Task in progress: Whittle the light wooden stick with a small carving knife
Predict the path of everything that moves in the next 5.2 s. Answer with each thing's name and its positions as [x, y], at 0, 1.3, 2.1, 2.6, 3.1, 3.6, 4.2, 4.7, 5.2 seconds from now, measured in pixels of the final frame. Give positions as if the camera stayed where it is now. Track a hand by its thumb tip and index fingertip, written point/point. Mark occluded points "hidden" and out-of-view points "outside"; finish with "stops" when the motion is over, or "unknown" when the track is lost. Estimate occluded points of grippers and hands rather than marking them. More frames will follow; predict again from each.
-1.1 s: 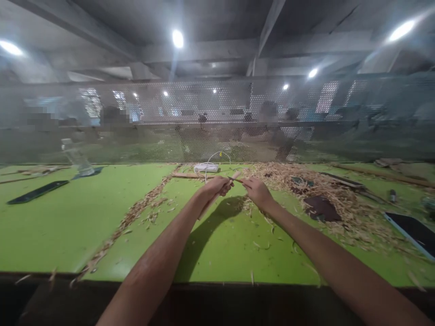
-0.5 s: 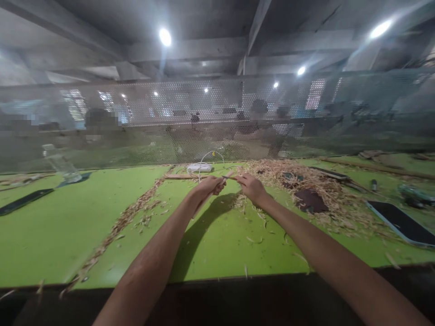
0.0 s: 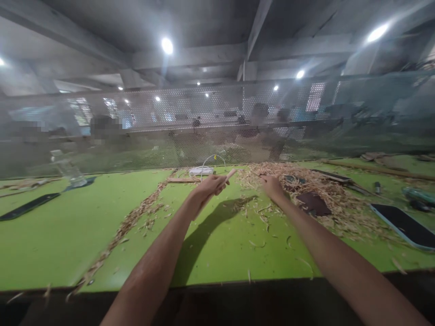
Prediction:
light wooden stick: [217, 187] [229, 207] [230, 207] [230, 207] [230, 207] [228, 207] [226, 205] [229, 200] hidden
small carving knife: [262, 177] [244, 183] [243, 188] [243, 188] [243, 188] [241, 187] [240, 182] [252, 175] [239, 182]
left hand: [227, 179]/[227, 188] [230, 191]/[231, 193] [237, 198]/[236, 200] [239, 199]/[234, 199] [235, 199]/[233, 200] [243, 198]/[239, 198] [236, 192]/[236, 194] [238, 197]/[235, 202] unknown
right hand: [261, 179]/[256, 178] [244, 186]/[242, 185] [244, 191]/[248, 197] [245, 191]/[248, 197] [245, 192]/[249, 198] [243, 191]/[243, 195] [241, 190]/[238, 187] [252, 179]/[250, 180] [240, 184]/[239, 183]

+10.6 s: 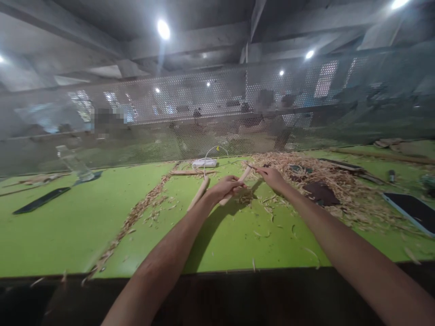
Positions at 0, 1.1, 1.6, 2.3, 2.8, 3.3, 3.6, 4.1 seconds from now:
small carving knife: [255, 168] [243, 174] [254, 168] [261, 162] [258, 164] [259, 165] [253, 169] [250, 170]
left hand: [243, 182]/[242, 184] [238, 179]/[237, 181] [239, 184]/[238, 185] [235, 178]/[236, 182] [233, 178]/[238, 179] [232, 175]/[237, 181] [232, 176]/[237, 181] [235, 177]/[240, 179]
right hand: [258, 170]/[254, 168] [246, 176]/[242, 174] [258, 170]/[255, 169] [260, 164]/[256, 163] [259, 164]/[255, 165] [258, 166]/[253, 167] [253, 170]/[249, 168] [251, 171]/[250, 170]

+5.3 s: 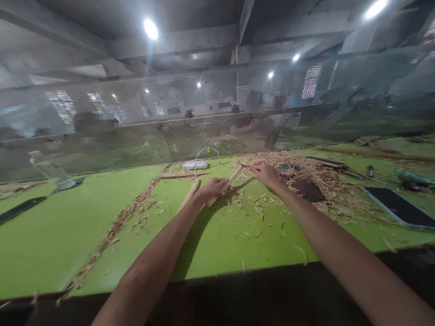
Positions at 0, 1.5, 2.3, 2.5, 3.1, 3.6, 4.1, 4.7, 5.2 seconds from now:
light wooden stick: [226, 185] [227, 185] [227, 180] [224, 183] [225, 183] [230, 177] [226, 181] [228, 182] [232, 188]
small carving knife: [249, 167] [247, 169] [258, 161] [248, 166] [247, 168] [270, 166] [244, 167] [254, 165] [255, 160]
right hand: [250, 168]/[250, 168] [249, 169]/[249, 168] [258, 161]/[257, 160] [249, 166]/[247, 165] [248, 169]/[247, 167] [265, 163]/[265, 164] [246, 169]/[244, 167] [256, 166]/[256, 165] [256, 162]/[255, 161]

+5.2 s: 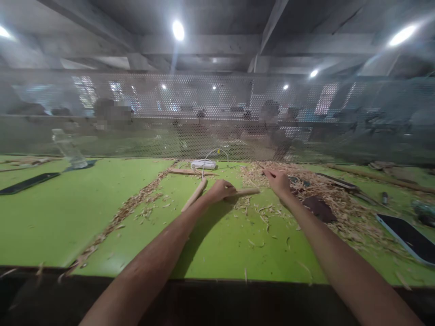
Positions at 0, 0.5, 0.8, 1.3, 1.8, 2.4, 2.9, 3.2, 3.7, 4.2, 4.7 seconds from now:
light wooden stick: [239, 194] [232, 196] [232, 196] [232, 196] [232, 196] [232, 196] [232, 196] [232, 196] [232, 196] [232, 195] [235, 182]
small carving knife: [264, 168] [259, 175] [257, 171] [254, 171] [242, 196] [235, 206] [235, 206] [237, 203] [251, 186] [251, 189] [258, 182]
left hand: [236, 188]/[235, 192] [237, 177]/[236, 179] [240, 180]/[237, 183] [248, 201]/[249, 207] [258, 242]/[240, 244] [252, 239]/[242, 245] [253, 241]/[243, 245] [256, 237]/[246, 244] [228, 181]/[226, 189] [228, 193]/[223, 194] [226, 190]/[226, 193]
right hand: [265, 171]/[263, 170] [256, 175]/[252, 175] [257, 166]/[254, 175] [254, 171]/[253, 179] [247, 198]/[242, 204] [241, 207]/[237, 215] [242, 208]/[237, 216] [243, 204]/[238, 210] [251, 187]/[249, 194] [249, 190]/[246, 192] [254, 183]/[252, 179]

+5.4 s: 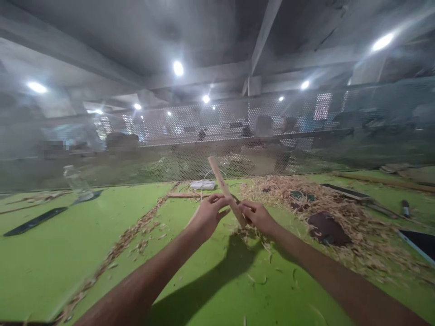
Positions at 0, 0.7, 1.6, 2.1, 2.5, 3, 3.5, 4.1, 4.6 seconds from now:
light wooden stick: [227, 192] [241, 209] [232, 197] [231, 201] [231, 203] [232, 205] [234, 202] [231, 200] [234, 204]
small carving knife: [241, 205] [271, 188] [234, 207] [236, 206] [238, 206] [240, 205] [268, 184] [236, 206] [245, 200]
left hand: [232, 196]/[229, 199] [232, 216]/[226, 222] [231, 211]/[233, 216] [231, 211]/[233, 217] [233, 211]/[232, 219] [233, 213]/[230, 221] [235, 213]/[233, 220] [233, 211]/[232, 218] [233, 214]/[233, 221]
right hand: [235, 204]/[233, 210] [260, 190]/[256, 197] [239, 210]/[233, 208] [241, 209]/[236, 208] [242, 209]/[237, 209] [247, 206]/[241, 206] [269, 186]/[265, 185] [239, 209]/[235, 205] [248, 202]/[243, 201]

